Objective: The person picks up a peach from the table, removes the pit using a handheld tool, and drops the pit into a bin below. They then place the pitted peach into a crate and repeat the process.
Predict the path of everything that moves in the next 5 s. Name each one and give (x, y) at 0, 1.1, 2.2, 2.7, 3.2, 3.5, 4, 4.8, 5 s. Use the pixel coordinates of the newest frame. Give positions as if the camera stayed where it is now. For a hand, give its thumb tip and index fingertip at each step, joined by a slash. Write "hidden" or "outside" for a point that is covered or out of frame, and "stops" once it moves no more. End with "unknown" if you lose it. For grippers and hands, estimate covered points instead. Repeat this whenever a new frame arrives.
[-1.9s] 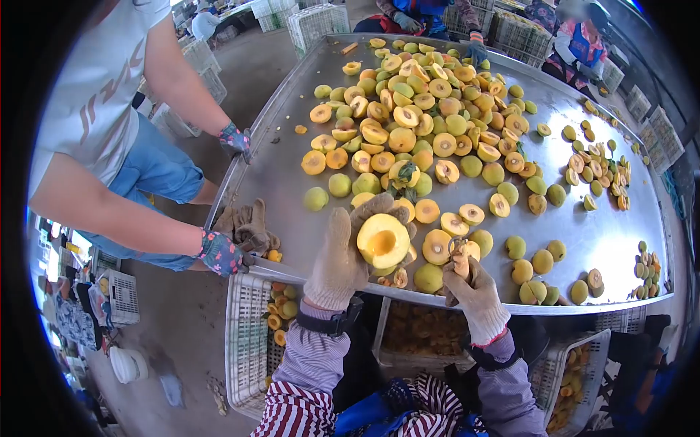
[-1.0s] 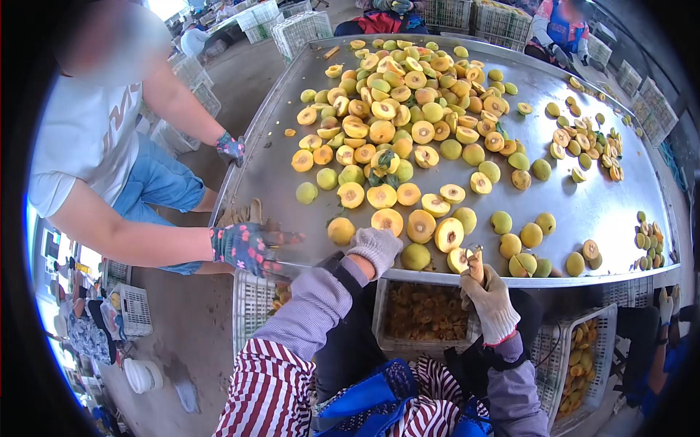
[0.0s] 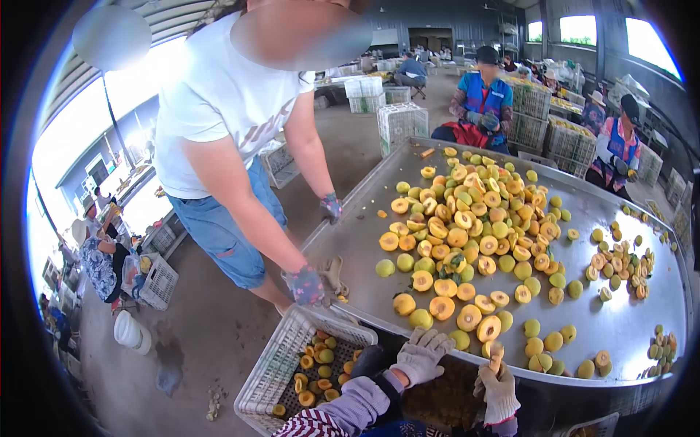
wooden-handled pitting tool: (495, 358) (524, 338) (490, 357) (479, 370) (489, 384) (493, 396) (490, 404) (481, 386) (474, 396)
yellow peach half: (422, 281) (422, 281) (452, 319) (477, 355) (501, 359) (503, 370) (505, 389) (479, 370) (485, 380)
left hand: (441, 369)/(451, 341) (440, 319)/(430, 294) (453, 303)/(464, 301) (474, 334)/(488, 330) (500, 355)/(506, 343) (518, 364)/(519, 363) (510, 364)/(518, 377) (476, 352)/(492, 349) (486, 361)/(496, 359)
right hand: (483, 368)/(483, 370) (515, 343)/(516, 348) (481, 368)/(480, 359) (468, 387)/(477, 379) (477, 392)/(466, 403) (492, 400)/(479, 419) (503, 407)/(482, 425) (473, 398)/(467, 408) (469, 404)/(461, 413)

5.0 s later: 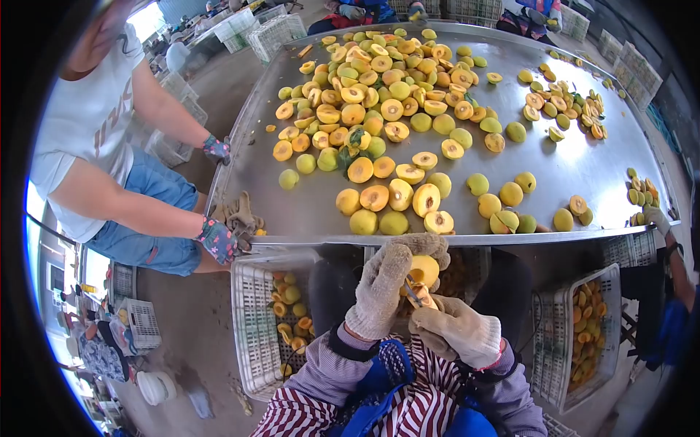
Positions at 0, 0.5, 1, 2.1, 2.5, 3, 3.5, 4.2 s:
wooden-handled pitting tool: (419, 296) (407, 340) (421, 293) (439, 267) (416, 267) (445, 270) (448, 263) (452, 254)
large orange split peach half: (374, 198) (374, 198) (374, 198) (378, 195) (403, 250) (416, 267) (440, 267) (407, 241)
left hand: (401, 250)/(427, 239) (415, 240)/(450, 243) (410, 257)/(429, 245) (381, 202)/(367, 190) (378, 219)/(407, 209) (400, 280)/(407, 219) (460, 306)/(429, 226) (392, 255)/(396, 227)
right hand: (415, 311)/(415, 323) (405, 362)/(408, 372) (409, 308)/(420, 285) (429, 282)/(438, 267) (405, 289)/(421, 280) (426, 287)/(430, 290) (447, 268)/(427, 263) (438, 267)/(434, 251)

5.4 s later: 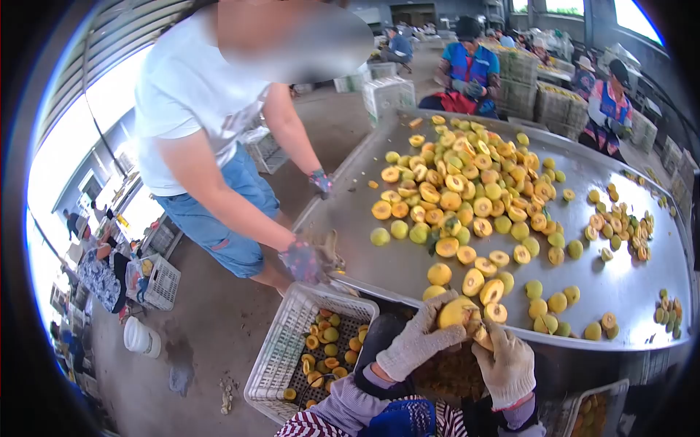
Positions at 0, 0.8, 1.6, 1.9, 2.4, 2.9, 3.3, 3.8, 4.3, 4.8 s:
wooden-handled pitting tool: (480, 334) (497, 353) (493, 363) (497, 363) (516, 354) (482, 367) (503, 360) (496, 365) stops
large orange split peach half: (458, 317) (472, 327) (475, 348) (474, 352) (472, 375) (469, 353) (472, 355) (474, 362) (474, 379) (475, 361)
left hand: (460, 331)/(453, 290) (473, 337)/(470, 306) (475, 355)/(473, 329) (476, 365)/(471, 332) (471, 392)/(473, 350) (468, 375)/(471, 331) (474, 371)/(469, 335) (474, 384)/(473, 343) (469, 381)/(480, 364) (468, 362)/(476, 349)
right hand: (476, 347)/(488, 321) (495, 359)/(508, 341) (495, 368)/(507, 348) (499, 368)/(510, 349) (516, 365)/(523, 351) (481, 378)/(493, 355) (498, 367)/(512, 349) (493, 378)/(508, 352) (503, 375)/(517, 352) (487, 375)/(506, 350)

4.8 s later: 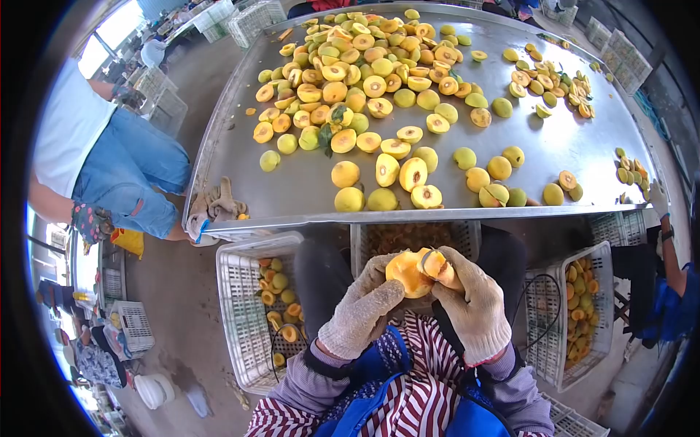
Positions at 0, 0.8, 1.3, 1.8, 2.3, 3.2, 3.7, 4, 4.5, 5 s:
wooden-handled pitting tool: (437, 268) (430, 272) (425, 273) (432, 263) (427, 267) (430, 263) (441, 260) (458, 262) (482, 240) (469, 243)
large orange split peach half: (409, 274) (398, 249) (387, 242) (398, 235) (413, 236) (410, 234) (413, 249) (410, 248) (430, 262) (423, 266)
left hand: (397, 282)/(406, 256) (403, 270)/(386, 244) (396, 251)/(375, 234) (426, 253)/(387, 217) (415, 256)/(398, 225) (395, 246)/(396, 228) (402, 254)/(398, 240) (398, 253)/(394, 240) (427, 277)/(419, 245) (422, 313)/(402, 227)
right hand: (434, 287)/(446, 249) (429, 286)/(438, 252) (433, 287)/(440, 257) (439, 283)/(444, 244) (436, 283)/(438, 245) (433, 276)/(439, 239) (450, 267)/(457, 234) (451, 261)/(467, 236) (468, 251)/(469, 226) (450, 266)/(447, 233)

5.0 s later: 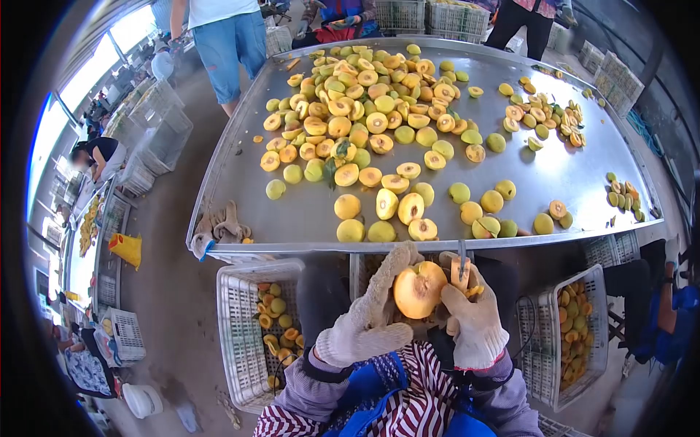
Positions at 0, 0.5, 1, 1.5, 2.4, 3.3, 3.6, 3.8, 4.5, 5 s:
wooden-handled pitting tool: (460, 270) (439, 275) (417, 297) (412, 300) (428, 327) (441, 318) (436, 296) (425, 291) (418, 271) (415, 283)
large orange split peach half: (420, 290) (401, 296) (383, 273) (396, 289) (409, 290) (370, 272) hidden hidden hidden hidden
orange-yellow peach half: (347, 206) (347, 206) (347, 206) (347, 206) (347, 206) (347, 206) (347, 206) (347, 206) (382, 239) (399, 269)
left hand: (418, 331)/(402, 256) (416, 323)/(390, 258) (342, 254)/(383, 232) (368, 276)/(392, 247) (441, 275)/(442, 262) (348, 241)/(374, 232) (297, 279)/(288, 265) (355, 224)/(349, 203) (356, 204)/(394, 213) (387, 228)/(418, 249)
right hand: (444, 291)/(441, 262) (419, 290)/(421, 265) (404, 316)/(417, 302) (399, 320)/(419, 312) (409, 342)/(408, 349) (438, 348)/(430, 354) (427, 316)/(422, 319) (412, 312)/(411, 305) (403, 289)/(415, 281) (405, 297)/(423, 285)

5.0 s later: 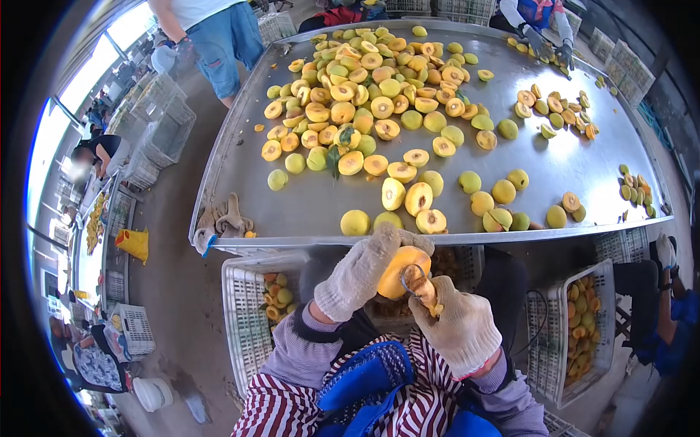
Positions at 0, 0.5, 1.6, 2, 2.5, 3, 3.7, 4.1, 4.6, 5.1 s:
wooden-handled pitting tool: (421, 287) (439, 297) (448, 341) (447, 343) (466, 304) (463, 289) (465, 287) (468, 273) (459, 276) (434, 272)
orange-yellow peach half: (404, 273) (420, 282) (445, 311) (444, 306) (430, 262) (444, 271) (436, 285) (275, 270) hidden hidden
left hand: (390, 230)/(425, 251) (427, 308)/(418, 233) (463, 308)/(468, 280) (468, 306)/(471, 282) (400, 239)/(429, 222) (429, 255)/(433, 229) (415, 264)/(429, 247) (282, 268)/(271, 254) (400, 187)/(415, 172) (379, 170)/(377, 151)
right hand: (410, 303)/(429, 290) (421, 321)/(434, 301) (435, 359)/(431, 370) (435, 364)/(431, 373) (452, 327)/(447, 312) (460, 305)/(474, 271) (469, 298)/(481, 260) (461, 280)/(473, 257) (449, 289)/(457, 265) (426, 285)/(427, 265)

